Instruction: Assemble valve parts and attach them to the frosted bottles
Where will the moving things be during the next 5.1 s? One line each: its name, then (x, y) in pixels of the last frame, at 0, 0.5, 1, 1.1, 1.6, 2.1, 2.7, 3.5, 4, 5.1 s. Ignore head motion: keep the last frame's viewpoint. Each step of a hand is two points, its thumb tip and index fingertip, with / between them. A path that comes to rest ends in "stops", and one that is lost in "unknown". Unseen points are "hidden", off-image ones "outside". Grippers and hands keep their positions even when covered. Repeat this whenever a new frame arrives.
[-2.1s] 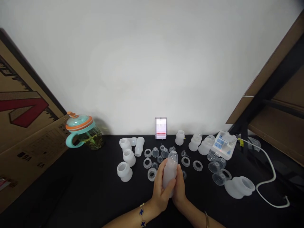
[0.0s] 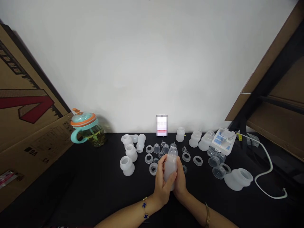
frosted baby bottle with clear cap: (171, 165) (171, 166) (171, 165) (171, 166) (171, 166) (171, 166) (170, 166) (169, 164) (200, 145) (204, 146)
left hand: (173, 171)/(166, 156) (173, 173)/(168, 157) (172, 172)/(168, 158) (172, 173)/(168, 157) (173, 173)/(167, 155) (173, 172)/(167, 155) (163, 164)/(164, 150) (162, 163)/(162, 150) (168, 162)/(167, 152) (177, 172)/(181, 174)
right hand: (178, 157)/(168, 163) (176, 159)/(167, 163) (176, 159)/(168, 164) (176, 159)/(168, 161) (178, 158)/(170, 155) (178, 158)/(170, 158) (177, 154)/(170, 155) (174, 153)/(168, 151) (199, 144)/(206, 136) (202, 140)/(207, 136)

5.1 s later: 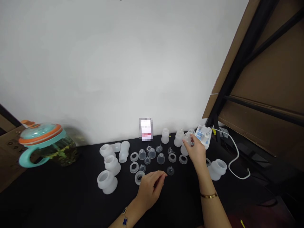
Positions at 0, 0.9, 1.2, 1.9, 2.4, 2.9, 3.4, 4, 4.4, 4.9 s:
translucent screw collar ring: (183, 159) (183, 159) (183, 159) (183, 159) (183, 159) (183, 159) (172, 155) (165, 155) (153, 157) (149, 156)
left hand: (163, 176)/(167, 177) (164, 177)/(168, 179) (164, 177)/(168, 179) (148, 169)/(146, 179) (152, 178)/(147, 183) (151, 177)/(147, 182) (151, 176)/(147, 181) (152, 163)/(150, 163) (150, 165)/(150, 152) (149, 162)/(149, 154)
right hand: (185, 139)/(189, 134) (187, 142)/(189, 133) (188, 142)/(190, 132) (157, 170)/(157, 174) (157, 178)/(156, 179) (160, 166)/(160, 170) (170, 154)/(171, 156) (163, 155)/(164, 156) (156, 163)/(154, 162) (164, 153)/(162, 151)

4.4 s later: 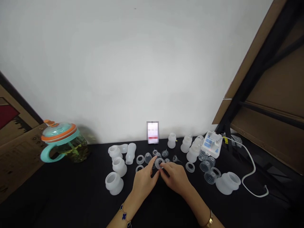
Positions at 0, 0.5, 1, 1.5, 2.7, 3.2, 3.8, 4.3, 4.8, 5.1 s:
translucent screw collar ring: (160, 163) (155, 162) (156, 164) (153, 160) (151, 158) (152, 158) (155, 158) (159, 166) stops
clear silicone nipple: (175, 158) (175, 160) (175, 161) (175, 157) (168, 156) (166, 162) (163, 163) (162, 164) stops
left hand: (156, 170)/(156, 156) (155, 167)/(155, 158) (156, 167)/(155, 158) (153, 164)/(153, 155) (153, 160)/(150, 153) (155, 161)/(150, 150) (156, 163)/(155, 155) (160, 170)/(159, 162) stops
right hand: (162, 169)/(160, 167) (170, 159)/(168, 156) (179, 163)/(173, 157) (177, 157)/(173, 157) (172, 158)/(170, 159) (168, 159)/(167, 157) (166, 162)/(164, 160) (165, 166)/(161, 165) stops

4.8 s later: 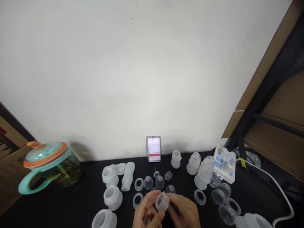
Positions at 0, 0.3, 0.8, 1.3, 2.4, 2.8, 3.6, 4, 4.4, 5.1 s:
translucent screw collar ring: (162, 202) (162, 203) (157, 188) (152, 185) (154, 187) (152, 184) (152, 185) (153, 187) (155, 189) (156, 191)
clear silicone nipple: (165, 203) (164, 202) (163, 199) (163, 194) (164, 192) (164, 190) (167, 195) (173, 190) (174, 188) (169, 185)
left hand: (163, 209)/(160, 193) (163, 208)/(160, 193) (155, 194)/(155, 186) (146, 185)/(153, 181) (156, 196)/(153, 180) (149, 189)/(154, 183) (154, 194)/(151, 178) (154, 196)/(153, 181) (156, 199)/(155, 182) (158, 201)/(156, 183)
right hand: (168, 200)/(164, 198) (169, 200)/(165, 198) (167, 199)/(165, 196) (168, 197)/(166, 196) (170, 196)/(167, 194) (170, 196)/(167, 193) (171, 196)/(166, 191) (172, 188)/(167, 189) (173, 186)/(170, 182) (172, 183)/(166, 181)

